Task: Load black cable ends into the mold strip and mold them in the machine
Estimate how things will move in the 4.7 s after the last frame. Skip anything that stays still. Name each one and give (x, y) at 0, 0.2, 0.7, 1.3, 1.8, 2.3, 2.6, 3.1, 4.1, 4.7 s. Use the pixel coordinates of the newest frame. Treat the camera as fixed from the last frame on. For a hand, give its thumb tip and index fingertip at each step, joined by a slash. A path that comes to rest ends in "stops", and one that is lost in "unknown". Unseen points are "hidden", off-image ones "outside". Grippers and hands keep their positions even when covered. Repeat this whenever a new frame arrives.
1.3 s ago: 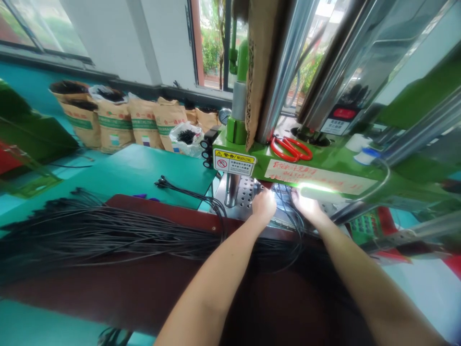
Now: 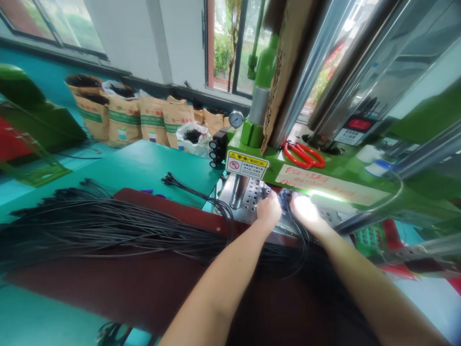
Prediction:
left hand: (274, 200)/(274, 194) (274, 200)/(273, 194) (282, 207)/(279, 197) (285, 260)/(284, 255) (292, 280)/(286, 265) (287, 270)/(288, 263) (283, 269)/(283, 268) (284, 269)/(282, 267) (279, 199)/(275, 196) (276, 199)/(274, 197)
right hand: (295, 199)/(293, 199) (293, 198)/(292, 197) (296, 212)/(297, 206) (303, 206)/(305, 214) (360, 254)/(360, 265) (388, 292)/(378, 290) (382, 276)/(375, 274) (373, 291)/(363, 292) (305, 207)/(302, 219) (303, 205)/(298, 212)

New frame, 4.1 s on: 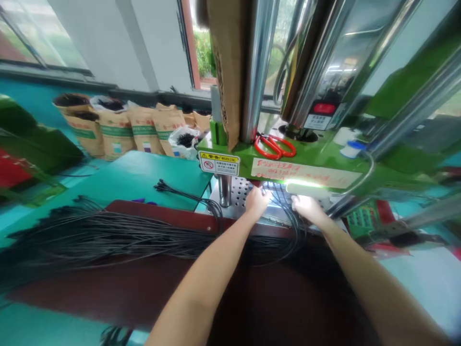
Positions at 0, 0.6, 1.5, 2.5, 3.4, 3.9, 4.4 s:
mold strip loaded with black cables: (279, 194) (278, 194) (272, 193) (281, 193) (281, 200) (277, 198) (266, 195)
left hand: (268, 191)/(264, 190) (265, 193)/(264, 191) (265, 192)/(263, 189) (273, 192)/(270, 183) (283, 194)/(280, 186) (272, 194)/(268, 184) (264, 188)/(265, 185)
right hand: (294, 197)/(292, 209) (292, 195)/(289, 202) (277, 191)/(277, 187) (292, 193)/(289, 192) (283, 195)/(280, 193) (287, 195)/(285, 192) (271, 190)/(269, 187)

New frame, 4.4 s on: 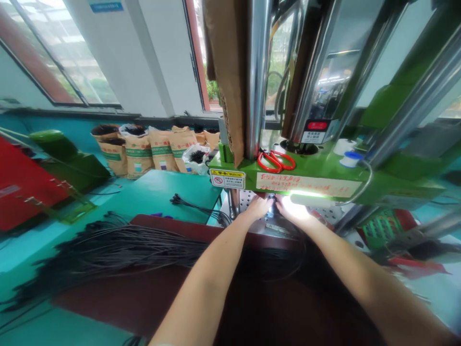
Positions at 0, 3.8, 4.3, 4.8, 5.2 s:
right hand: (278, 201)/(276, 198) outside unknown

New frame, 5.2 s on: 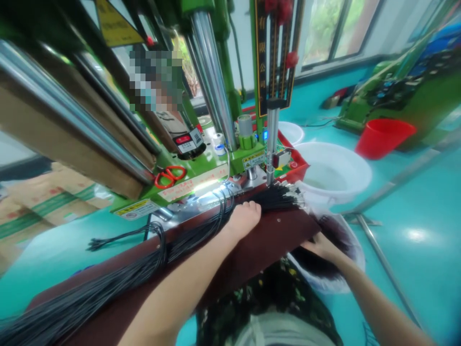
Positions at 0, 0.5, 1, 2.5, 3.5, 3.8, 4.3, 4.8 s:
metal mold strip: hidden hidden hidden hidden hidden (243, 196) (256, 208) (253, 210)
small bunch of black cables with metal plugs: (249, 207) (247, 216) (247, 220) (256, 272) (237, 251) (238, 256) (252, 254) (252, 255)
left hand: (251, 211)/(253, 210) (251, 221)/(248, 228) (249, 223)/(253, 212) (267, 261)/(263, 270) (241, 226)/(238, 233) (239, 226)/(240, 232) (266, 232)/(262, 238) (266, 233)/(262, 239)
right hand: (299, 240)/(295, 226) (310, 220)/(305, 207) (287, 207)/(277, 207) (239, 230)/(230, 228) (247, 191)/(240, 191) (256, 201)/(256, 203) (268, 216)/(265, 225) (265, 221)/(260, 219)

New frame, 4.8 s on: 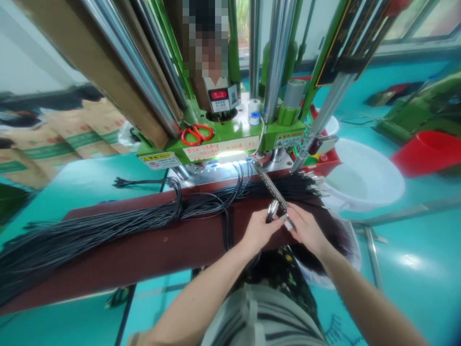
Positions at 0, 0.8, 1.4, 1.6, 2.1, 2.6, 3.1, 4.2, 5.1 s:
metal mold strip: (274, 192) (270, 192) (267, 192) (265, 193) (267, 191) (267, 196) stops
small bunch of black cables with metal plugs: (264, 235) (261, 234) (261, 233) (261, 233) (260, 234) (260, 235) (259, 238) (255, 235) (252, 236)
left hand: (284, 218)/(276, 223) (279, 210)/(275, 220) (279, 210)/(274, 220) (270, 204)/(269, 212) (271, 211)/(266, 218) (270, 214)/(265, 223) (271, 215)/(265, 222) (264, 201)/(255, 208) (252, 200)/(253, 211)

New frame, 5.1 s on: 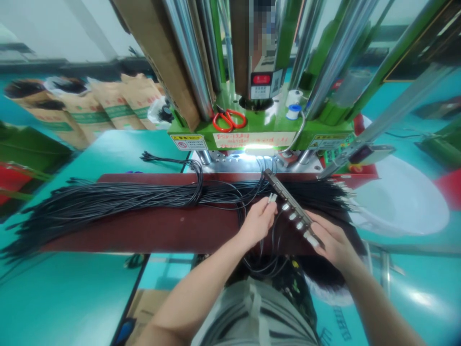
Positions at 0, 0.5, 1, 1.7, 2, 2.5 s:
metal mold strip: (289, 201) (288, 203) (287, 203) (284, 209) (291, 214) (291, 224)
small bunch of black cables with metal plugs: (269, 238) (269, 239) (269, 239) (264, 244) (266, 248) (265, 254)
left hand: (275, 201)/(274, 212) (278, 203)/(274, 215) (270, 196)/(266, 215) (268, 198)/(256, 217) (279, 207)/(270, 220) (276, 236)/(278, 224)
right hand: (309, 220)/(300, 212) (308, 224)/(297, 213) (309, 225)/(296, 213) (304, 229)/(293, 215) (315, 237)/(302, 223) unknown

